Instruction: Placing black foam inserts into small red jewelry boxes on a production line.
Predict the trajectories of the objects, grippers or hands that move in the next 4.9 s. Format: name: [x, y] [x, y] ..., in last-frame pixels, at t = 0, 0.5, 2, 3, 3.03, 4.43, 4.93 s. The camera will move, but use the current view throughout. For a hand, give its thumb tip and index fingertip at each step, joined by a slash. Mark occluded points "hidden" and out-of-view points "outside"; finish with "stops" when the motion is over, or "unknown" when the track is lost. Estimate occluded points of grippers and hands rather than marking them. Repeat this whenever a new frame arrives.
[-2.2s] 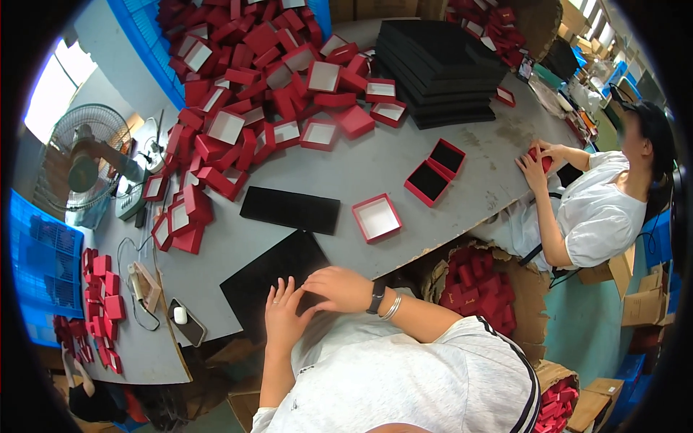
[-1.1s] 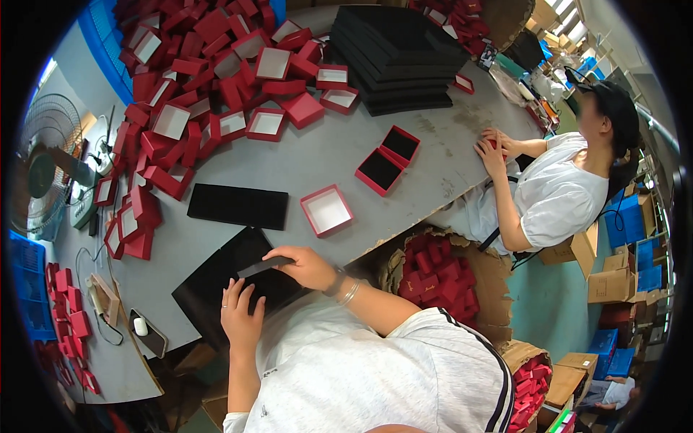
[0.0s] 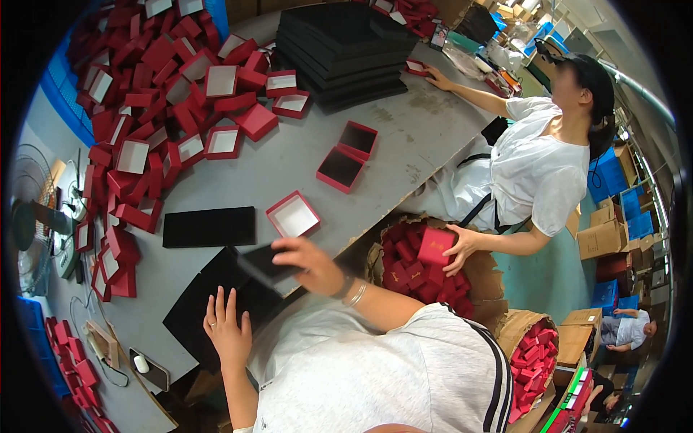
red jewelry box: [292, 215] [277, 223] [283, 245] [287, 241] [288, 239] [394, 123] [394, 123]
black foam insert: [267, 264] [299, 217] [286, 243] [288, 240] [289, 239] [395, 121] [395, 121]
long black foam strip: [209, 227] [209, 227] [209, 227] [209, 227] [209, 227] [209, 227] [208, 213]
pre-cut black foam sheet: [211, 301] [201, 312] [201, 312] [201, 312] [201, 312] [228, 302] [228, 299]
left hand: [244, 317]/[230, 292] [293, 270]/[257, 231] [277, 271]/[259, 234] [277, 264]/[259, 236] [276, 264]/[257, 236] [218, 298]/[193, 286] [220, 297]/[194, 286]
right hand: [294, 273]/[274, 260] [307, 230]/[301, 215] [293, 273]/[284, 255] [303, 261]/[295, 256] [304, 260]/[296, 255] [307, 165]/[309, 147] [233, 220]/[235, 194]

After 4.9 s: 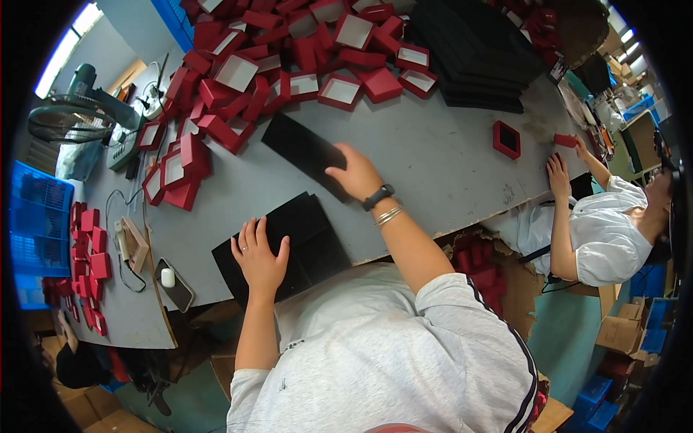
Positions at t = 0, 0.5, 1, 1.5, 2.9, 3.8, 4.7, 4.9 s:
long black foam strip: [306, 154] [283, 177] [304, 160] [304, 160] hidden hidden hidden hidden
pre-cut black foam sheet: [290, 245] [288, 245] [288, 245] [288, 245] [279, 238] [262, 251] stops
red jewelry box: [340, 91] [340, 91] [340, 91] [374, 143] [347, 195] [336, 211] [348, 198] [349, 197]
black foam insert: hidden hidden hidden hidden [335, 243] [350, 194] stops
left hand: [283, 240]/[260, 219] [256, 230]/[215, 200] [240, 102]/[231, 110] [241, 150]/[231, 138] [302, 265]/[283, 228] [335, 240]/[309, 186] [339, 227]/[338, 212] [338, 228]/[338, 221]
right hand: [327, 170]/[336, 145] [323, 147]/[315, 131] [321, 76]/[337, 64] [389, 147]/[395, 129] [326, 239]/[327, 212] [363, 190]/[370, 171] [361, 223]/[358, 207] [359, 224]/[356, 205]

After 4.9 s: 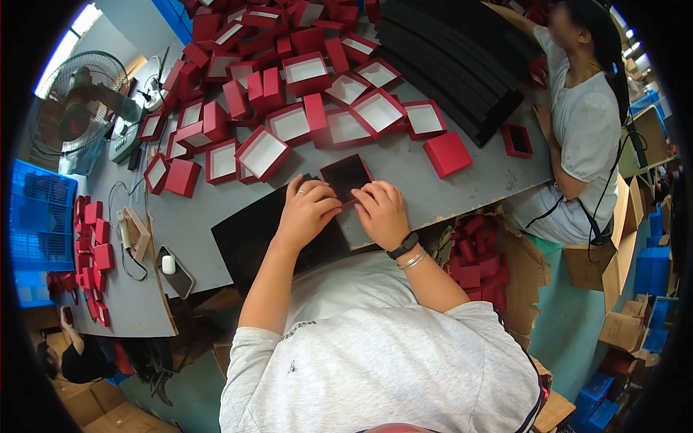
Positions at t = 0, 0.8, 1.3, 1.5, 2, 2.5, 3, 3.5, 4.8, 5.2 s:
pre-cut black foam sheet: [260, 236] [285, 227] [287, 223] stops
red jewelry box: [346, 180] [460, 160] [510, 173] [510, 173] [510, 173] [510, 173] [510, 173] [510, 173] hidden hidden
black foam insert: [345, 178] [464, 160] [513, 172] [513, 172] [513, 172] [513, 172] [513, 172] [513, 172] hidden hidden
red jewelry box: [447, 154] [447, 154] [441, 148] [440, 146] [394, 197] [354, 229] [342, 233] [342, 234] [411, 175] [462, 152]
black foam insert: hidden [285, 238] [283, 221] [265, 220] [299, 235] [335, 238] [333, 238] [335, 240] [412, 173] [464, 150]
left hand: [337, 212]/[337, 205] [298, 264]/[277, 214] [296, 244]/[273, 207] [277, 240]/[257, 202] [326, 267]/[276, 209] [357, 270]/[328, 214] [359, 276]/[330, 215] [353, 260]/[328, 211] [318, 255]/[285, 219] [286, 260]/[255, 222]
right hand: [359, 208]/[355, 189] [465, 193]/[465, 186] [428, 172]/[451, 144] [428, 163]/[452, 139] [423, 198]/[396, 191] [368, 228]/[334, 227] [358, 231]/[328, 231] [354, 236]/[323, 233] [442, 184]/[395, 180] [383, 195]/[382, 174]

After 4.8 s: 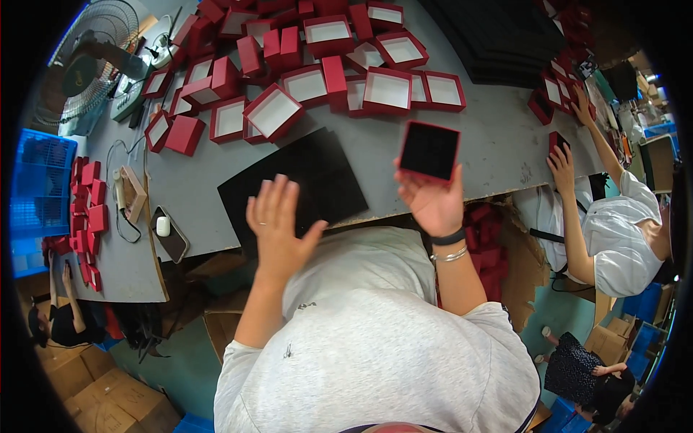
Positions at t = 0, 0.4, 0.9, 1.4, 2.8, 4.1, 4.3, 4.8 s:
pre-cut black foam sheet: [303, 184] [297, 187] [269, 193] stops
red jewelry box: [429, 152] [477, 133] stops
black foam insert: [430, 149] [480, 131] stops
red jewelry box: [388, 90] [388, 90] [346, 144] [342, 187] [315, 202] [319, 202] [321, 203] [468, 131]
black foam insert: hidden [260, 212] [268, 213] [325, 196] [314, 204] [322, 202] [323, 201] [473, 125]
left hand: [323, 224]/[292, 183] [287, 228]/[258, 185] [304, 234]/[254, 187] [342, 215]/[317, 168] [302, 227]/[296, 218] [314, 219]/[305, 189] [318, 218]/[310, 187] [309, 190]/[278, 163]
right hand: [460, 165]/[411, 155] [397, 169]/[398, 147] [362, 174]/[357, 166] [358, 206]/[351, 188] [339, 214]/[344, 186] [341, 232]/[326, 204] [344, 228]/[336, 211] [466, 145]/[476, 133]

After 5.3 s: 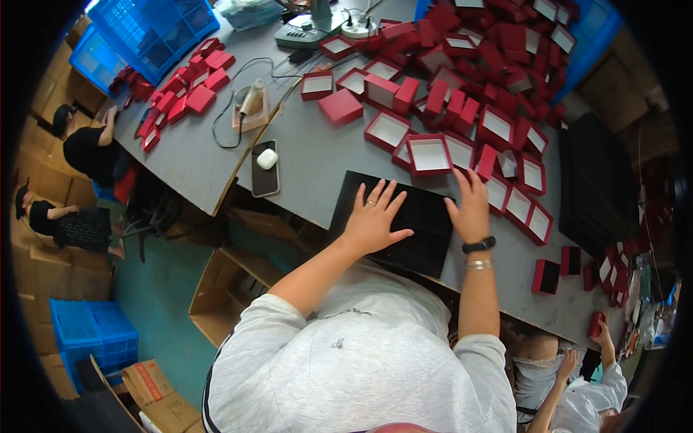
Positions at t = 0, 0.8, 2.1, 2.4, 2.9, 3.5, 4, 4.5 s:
pre-cut black foam sheet: [403, 225] [413, 223] [432, 234] [432, 236] [421, 223] stops
red jewelry box: [429, 154] [429, 154] [429, 154] [429, 154] [477, 246] [483, 246] [480, 243] [488, 249]
black foam insert: hidden hidden [409, 271] [492, 247] [485, 239] [485, 241] [479, 241] [487, 248]
left hand: [409, 232]/[403, 192] [394, 245]/[400, 226] [399, 251]/[411, 228] [398, 252]/[410, 228] [458, 257]/[480, 211] [461, 261]/[481, 226] [458, 260]/[478, 239] [459, 263]/[483, 227]
right hand: [451, 199]/[459, 173] [450, 267]/[461, 255] [414, 274]/[419, 253] [494, 261]/[507, 250] [492, 251]/[506, 245] [486, 256]/[496, 250] [476, 250]/[494, 236] [479, 273]/[485, 260]

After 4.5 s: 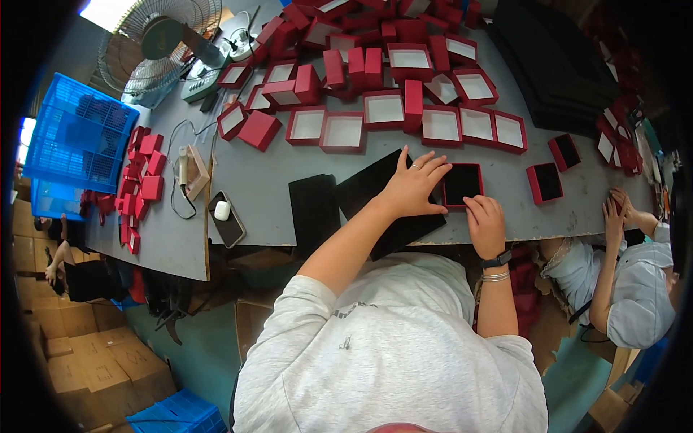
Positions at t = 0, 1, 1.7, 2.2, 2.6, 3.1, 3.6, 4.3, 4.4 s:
pre-cut black foam sheet: [374, 195] [392, 203] [396, 190] [397, 194] [370, 201] stops
red jewelry box: [462, 185] [529, 204] stops
black foam insert: [462, 184] [532, 203] stops
red jewelry box: [509, 131] [461, 170] [437, 179] [437, 179] [437, 179] [443, 186] [442, 182] [445, 178] [446, 177]
black foam insert: hidden hidden [458, 168] [450, 181] [460, 170] [445, 173] [442, 177] stops
left hand: [441, 212]/[447, 165] [378, 223]/[361, 178] [389, 209]/[368, 171] [401, 175]/[382, 143] [366, 186]/[362, 161] [438, 205]/[421, 147] [437, 209]/[428, 157] stops
right hand: [469, 212]/[467, 196] [465, 191]/[465, 179] [466, 176]/[474, 163] [457, 189]/[461, 172] [467, 175]/[481, 162] [467, 171]/[466, 159] [454, 179]/[460, 162] [445, 209]/[454, 185] [452, 208]/[461, 186]

